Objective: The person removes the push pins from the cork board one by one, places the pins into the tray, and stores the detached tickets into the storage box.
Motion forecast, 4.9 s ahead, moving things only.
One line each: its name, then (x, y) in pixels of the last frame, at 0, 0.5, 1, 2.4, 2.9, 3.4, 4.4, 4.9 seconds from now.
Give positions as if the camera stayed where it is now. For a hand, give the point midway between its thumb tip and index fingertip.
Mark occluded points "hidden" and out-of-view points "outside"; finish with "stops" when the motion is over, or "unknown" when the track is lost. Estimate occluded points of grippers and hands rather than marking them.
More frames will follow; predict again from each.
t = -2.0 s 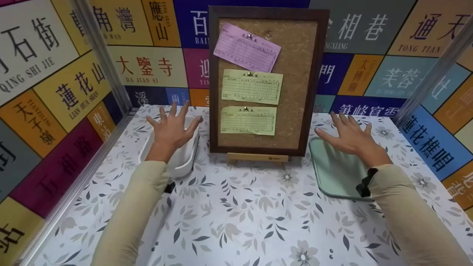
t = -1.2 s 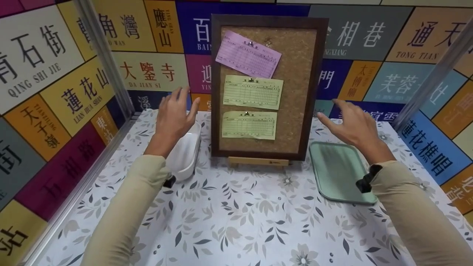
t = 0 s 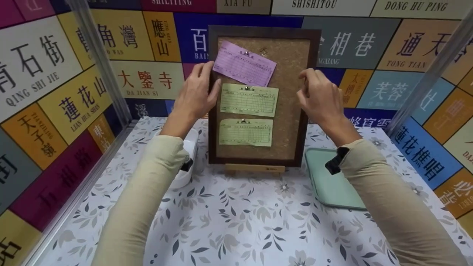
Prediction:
left hand: (222, 68) (228, 63) (227, 59) (229, 57) (229, 51) (229, 51) (226, 58) (227, 61)
right hand: (307, 79) (291, 71) (273, 69) (261, 63) (255, 58) (255, 56) (252, 53) (252, 50)

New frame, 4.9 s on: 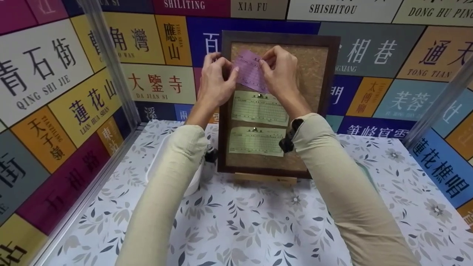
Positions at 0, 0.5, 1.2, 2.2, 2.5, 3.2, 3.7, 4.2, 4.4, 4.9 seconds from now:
pink paper ticket: (253, 72) (252, 73) (249, 71) (212, 82) (206, 91) (191, 127) (185, 142) (181, 153) (180, 158) (183, 165)
small metal push pin: (259, 61) (260, 62) (273, 64) (330, 83) (344, 94) (352, 135) (345, 152) (341, 163) (339, 168) (338, 178)
left hand: (241, 68) (240, 68) (229, 66) (191, 81) (186, 89) (176, 110) (178, 121) (180, 126) (182, 131) (186, 141)
right hand: (267, 57) (267, 59) (279, 64) (334, 82) (349, 93) (356, 133) (350, 150) (346, 160) (343, 164) (342, 174)

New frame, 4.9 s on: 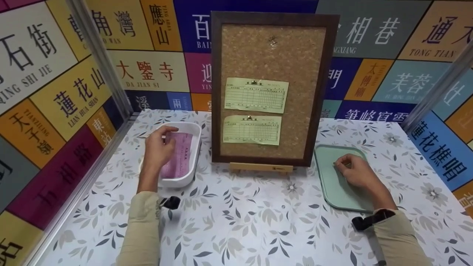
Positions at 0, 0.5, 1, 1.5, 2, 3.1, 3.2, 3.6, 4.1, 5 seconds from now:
pink paper ticket: (177, 156) (173, 161) (177, 160) (179, 152) (175, 151) (177, 137) (176, 137) (162, 141) stops
left hand: (179, 131) (177, 135) (179, 137) (182, 140) (182, 140) (184, 141) (184, 141) (185, 140) (188, 130) (216, 101)
right hand: (339, 160) (342, 163) (342, 163) (341, 162) (340, 164) (340, 161) (341, 161) (345, 162) (346, 150) (311, 115)

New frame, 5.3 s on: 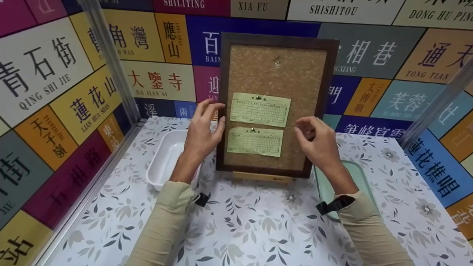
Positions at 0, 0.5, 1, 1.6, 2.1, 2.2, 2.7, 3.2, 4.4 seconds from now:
right hand: (300, 123) (287, 117) (284, 111) (274, 105) (266, 100) (266, 99) (264, 96) (263, 95) (263, 101)

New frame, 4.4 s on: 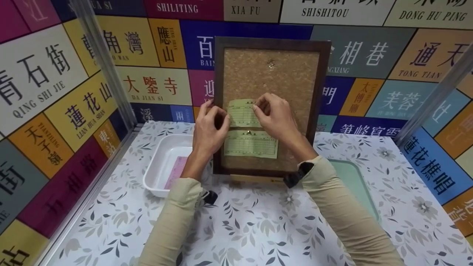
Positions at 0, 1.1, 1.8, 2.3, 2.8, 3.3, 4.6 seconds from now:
yellow-green paper ticket: (253, 114) (243, 113) (223, 120) (206, 119) (190, 148) (177, 162) (181, 169)
small metal push pin: (254, 106) (281, 115) (312, 135) (333, 153) (341, 158) (344, 160) (336, 178)
left hand: (231, 113) (219, 115) (203, 121) (184, 124) (172, 126) (176, 135) (178, 147)
right hand: (258, 104) (286, 112) (318, 132) (337, 148) (346, 154) (348, 158) (341, 177)

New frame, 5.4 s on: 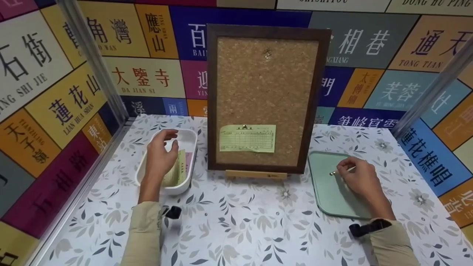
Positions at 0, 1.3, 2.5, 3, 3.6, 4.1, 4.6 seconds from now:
left hand: (182, 132) (211, 131) (223, 128) stops
right hand: (343, 164) (303, 148) (267, 138) (258, 134) (252, 128) (250, 125) (249, 125)

